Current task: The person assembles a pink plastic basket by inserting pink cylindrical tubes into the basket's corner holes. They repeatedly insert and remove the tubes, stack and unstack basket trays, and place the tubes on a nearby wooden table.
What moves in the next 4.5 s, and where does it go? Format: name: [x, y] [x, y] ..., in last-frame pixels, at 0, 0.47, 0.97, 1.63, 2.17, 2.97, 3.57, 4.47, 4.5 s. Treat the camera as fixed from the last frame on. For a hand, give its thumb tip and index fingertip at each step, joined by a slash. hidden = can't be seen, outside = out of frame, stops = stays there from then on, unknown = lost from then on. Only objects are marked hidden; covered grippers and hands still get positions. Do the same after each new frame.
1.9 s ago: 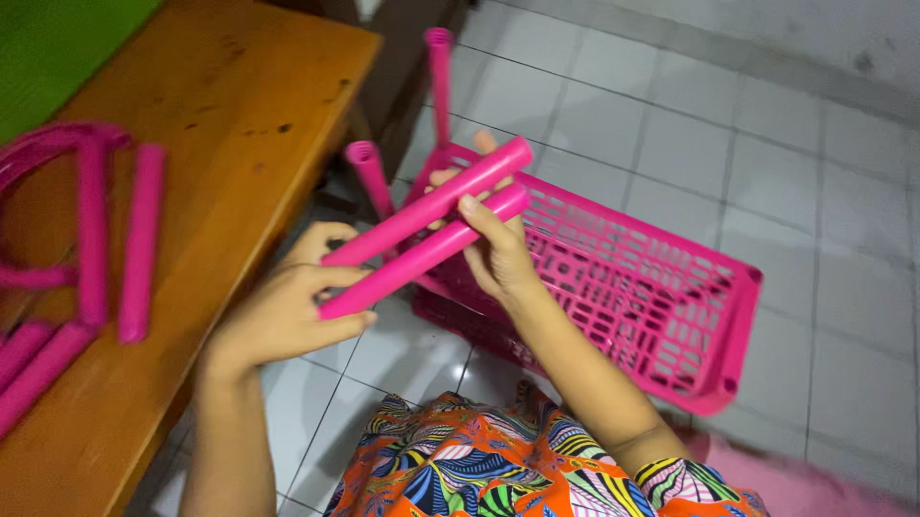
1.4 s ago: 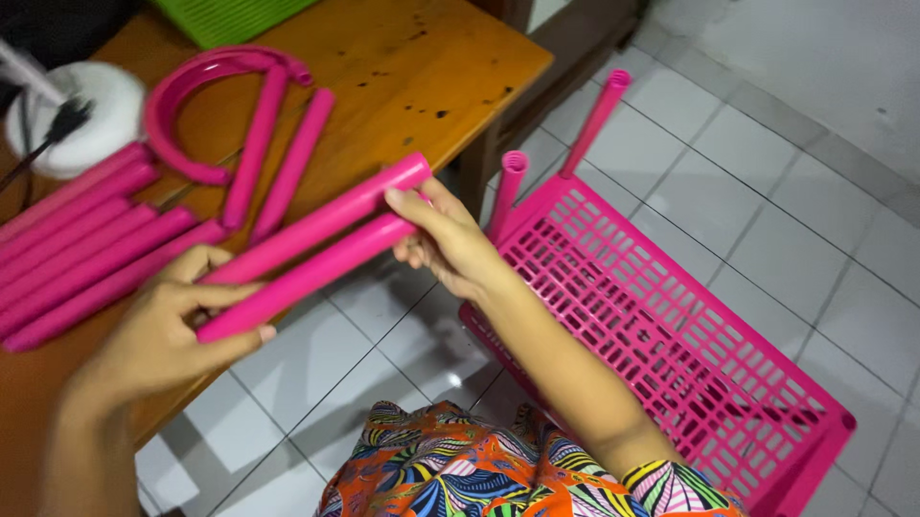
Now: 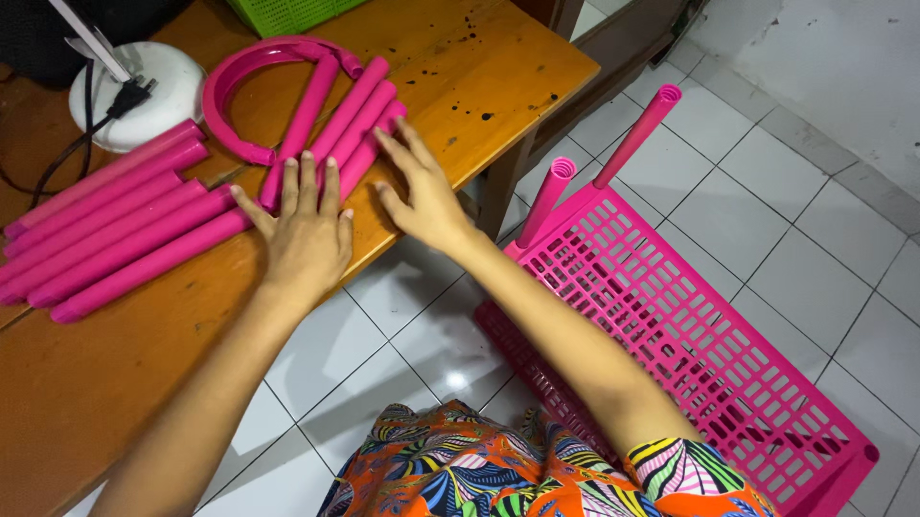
pair of pink tubes: [351, 152] [323, 152] stops
pink tube: [545, 203] [545, 203] [529, 176] [517, 211] [515, 209] [656, 181] [632, 141] [631, 134] [632, 133]
left hand: [346, 214]/[326, 163] [472, 226]/[472, 177] [505, 232]/[502, 198] [501, 256]/[499, 241] [502, 263]/[495, 247] [538, 222]/[529, 190] [577, 191]/[574, 177] stops
right hand: [383, 186]/[378, 132] [551, 164]/[622, 141] [502, 181]/[504, 190] [481, 216]/[497, 236] [484, 208]/[488, 223] [595, 183]/[647, 159] [591, 151]/[601, 150] [583, 153]/[591, 145] [585, 152]/[593, 144]

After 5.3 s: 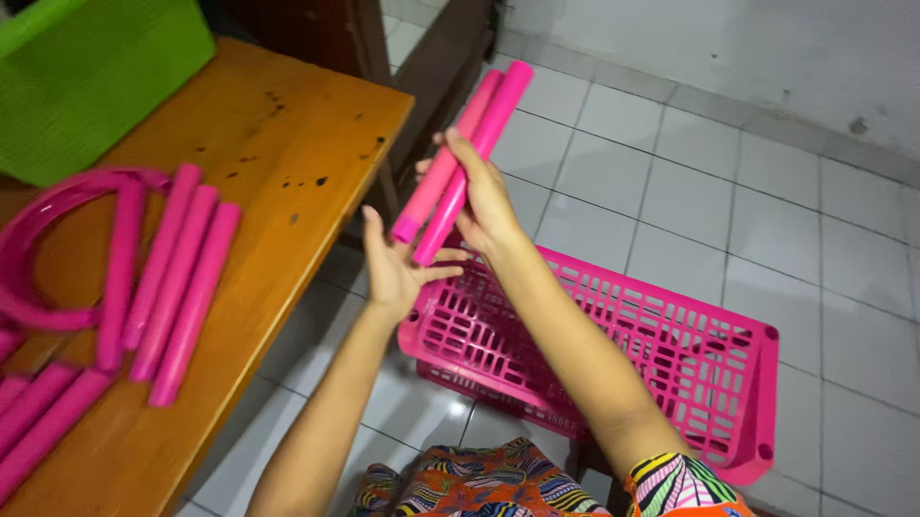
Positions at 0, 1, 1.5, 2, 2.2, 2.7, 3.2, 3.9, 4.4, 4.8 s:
pink tube: [473, 162] [229, 202] [240, 185] [269, 171] [273, 173] [251, 224] stops
pink tube: [447, 155] [204, 197] [197, 167] [245, 168] [251, 177] [232, 210] stops
pink perforated tray: [592, 345] [592, 345] [592, 345] [592, 345] [592, 345] [592, 345] [576, 345] [574, 354] [572, 351] [570, 346]
left hand: [367, 218]/[433, 214] [234, 266]/[216, 228] [234, 265]/[205, 222] [267, 240]/[228, 192] [260, 236]/[208, 187] [344, 292]/[327, 255] [389, 345]/[403, 315] [405, 363]/[401, 342] [411, 376]/[409, 353] [415, 371]/[410, 350]
right hand: [456, 135]/[438, 141] [208, 209]/[205, 170] [194, 232]/[194, 181] [228, 198]/[246, 159] [237, 205]/[246, 168] [321, 209]/[316, 173] [393, 353]/[386, 311] [403, 390]/[377, 358] [416, 411]/[380, 362] [415, 399]/[385, 362]

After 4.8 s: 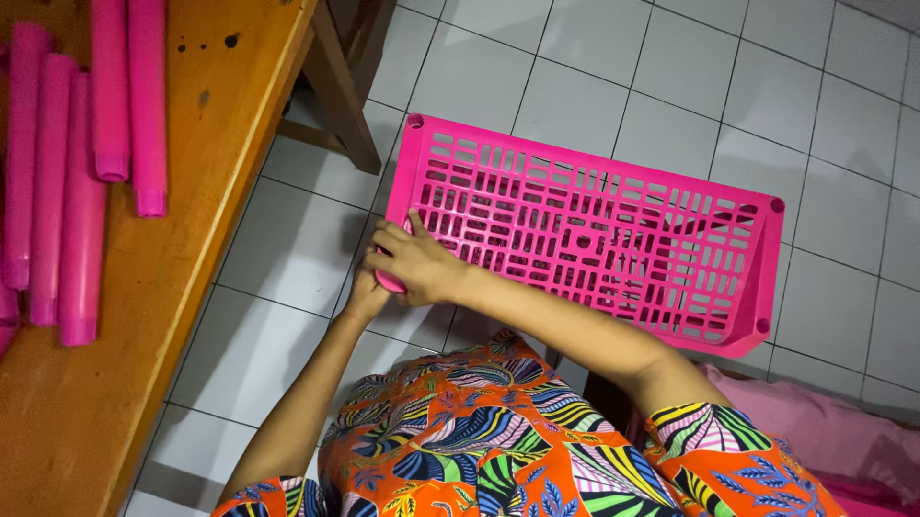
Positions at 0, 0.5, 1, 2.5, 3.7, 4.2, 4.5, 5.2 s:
pink perforated tray: [582, 241] [585, 242] [584, 227] [595, 232] [512, 115] [489, 124] [473, 120] [491, 124]
left hand: [403, 266]/[396, 243] [375, 263]/[385, 240] [427, 160]/[416, 122] [417, 149]/[421, 116] [473, 206]/[499, 177] [503, 246]/[526, 190] [570, 280]/[616, 243] [579, 276]/[619, 244]
right hand: [406, 300]/[369, 262] [394, 219]/[385, 181] [422, 148]/[425, 109] [639, 203]/[672, 161] [673, 256]/[679, 219] [643, 292]/[657, 235] [621, 282]/[627, 249] [668, 258]/[670, 221]

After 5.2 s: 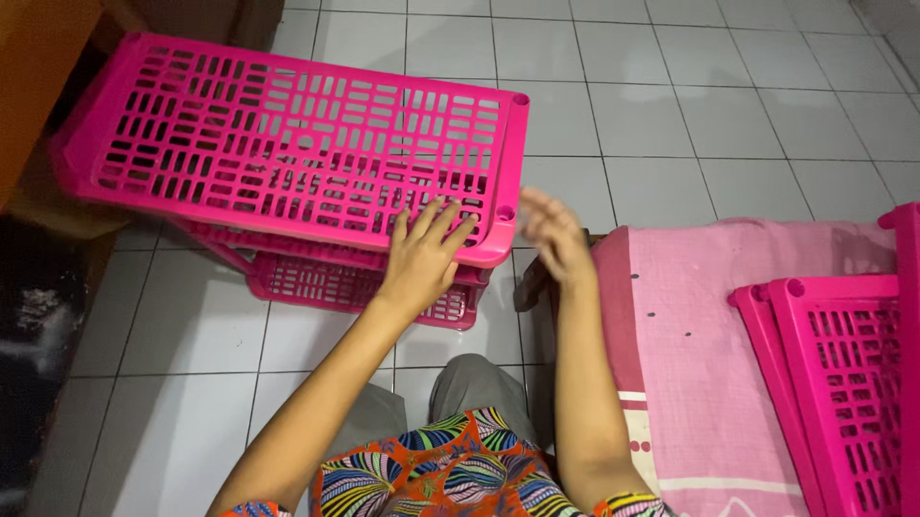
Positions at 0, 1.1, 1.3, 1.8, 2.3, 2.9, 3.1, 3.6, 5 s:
pink perforated tray: [305, 142] [305, 137] [302, 131] [297, 123] [309, 89] [433, 79] [486, 80] [765, 188] outside
left hand: [450, 259]/[471, 218] [446, 252]/[479, 214] [448, 240]/[481, 210] [445, 228]/[478, 192] [386, 200]/[401, 154] [446, 193]/[474, 156] [484, 196]/[520, 161] [698, 274]/[772, 255] [852, 394]/outside
right hand: [533, 221]/[527, 188] [511, 114]/[513, 94] [522, 107]/[527, 108] [497, 141]/[477, 124] [538, 105]/[516, 95] [696, 138]/[655, 121] [751, 171]/[709, 150] outside outside

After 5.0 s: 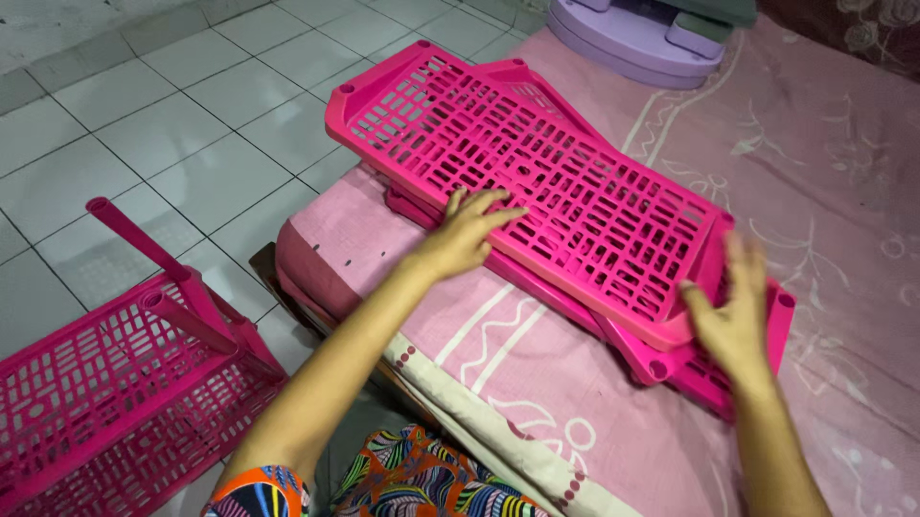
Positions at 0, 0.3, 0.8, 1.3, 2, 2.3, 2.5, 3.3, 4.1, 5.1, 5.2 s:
pink perforated tray: [523, 178] [456, 171] stops
pink tube: [191, 323] [191, 323] [195, 319] [199, 315] [205, 358] [226, 362] [235, 359] [158, 323] [166, 269] stops
pink tube: [138, 240] [138, 240] [138, 240] [138, 240] [138, 240] [138, 240] [138, 240] [138, 240] [161, 253] [168, 251] [171, 246]
pink tiered plastic rack: [108, 395] [108, 395] [108, 395] [108, 395] [6, 416] [15, 412] [13, 414] [12, 402] [24, 392] [43, 396] [47, 394]
left hand: [488, 246]/[523, 215] [477, 258]/[496, 227] [217, 301]/[193, 270] [259, 378]/[236, 364] [264, 391]/[255, 384] [266, 392]/[250, 374] [267, 391]/[247, 372] [219, 358]/[203, 353] [230, 305]/[221, 301] [240, 303]/[226, 304] [238, 304]/[226, 299]
right hand: [688, 285]/[730, 232] [574, 289]/[557, 249] [282, 309]/[244, 243] [194, 330]/[191, 304] [192, 380]/[198, 360] [206, 387]/[217, 389] [215, 380]/[223, 378] [165, 331]/[186, 274] [174, 276]/[198, 286] [188, 283]/[206, 286] [189, 271]/[207, 280]

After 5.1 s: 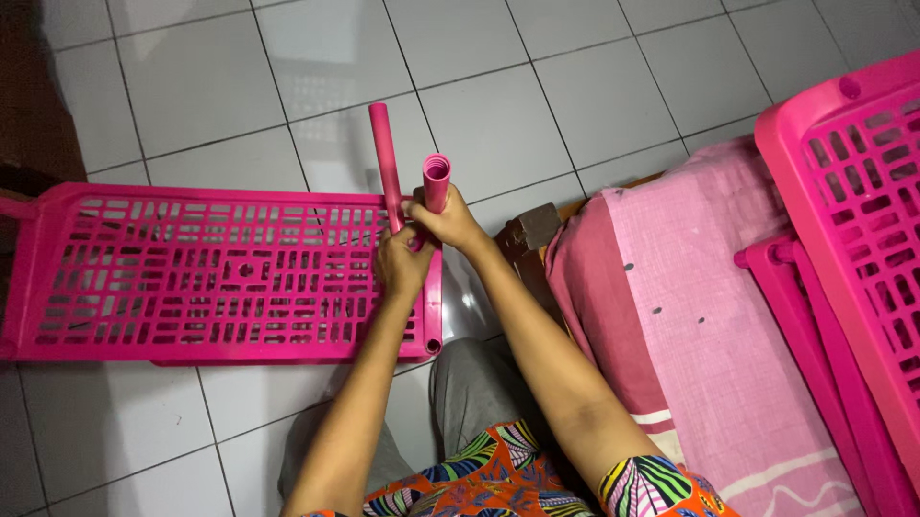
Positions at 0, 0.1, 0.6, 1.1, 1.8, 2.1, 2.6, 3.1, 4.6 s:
pink tube: [387, 169] [389, 167] [366, 163] [354, 225] [139, 320] [106, 336] [11, 286] [160, 320] [263, 350]
pink tube: [436, 192] [441, 187] [459, 151] [373, 234] [143, 324] [101, 355] [2, 307] [153, 348] [271, 366]
pink tiered plastic rack: [241, 273] [244, 269] [244, 273] [244, 273] [266, 264] [309, 242] [308, 239] [319, 240] [400, 241]
left hand: [437, 239]/[421, 231] [435, 239]/[424, 226] [433, 254]/[398, 196] [379, 316]/[347, 260] [228, 362]/[213, 358] [174, 381]/[146, 391] [104, 338]/[74, 335] [177, 375]/[143, 367] [321, 386]/[323, 379]
right hand: [406, 203]/[422, 215] [413, 190]/[425, 208] [424, 163]/[430, 190] [356, 255]/[366, 243] [370, 343]/[329, 319] [408, 308]/[376, 277] [406, 284]/[373, 268] [415, 264]/[394, 241] [303, 406]/[320, 409]

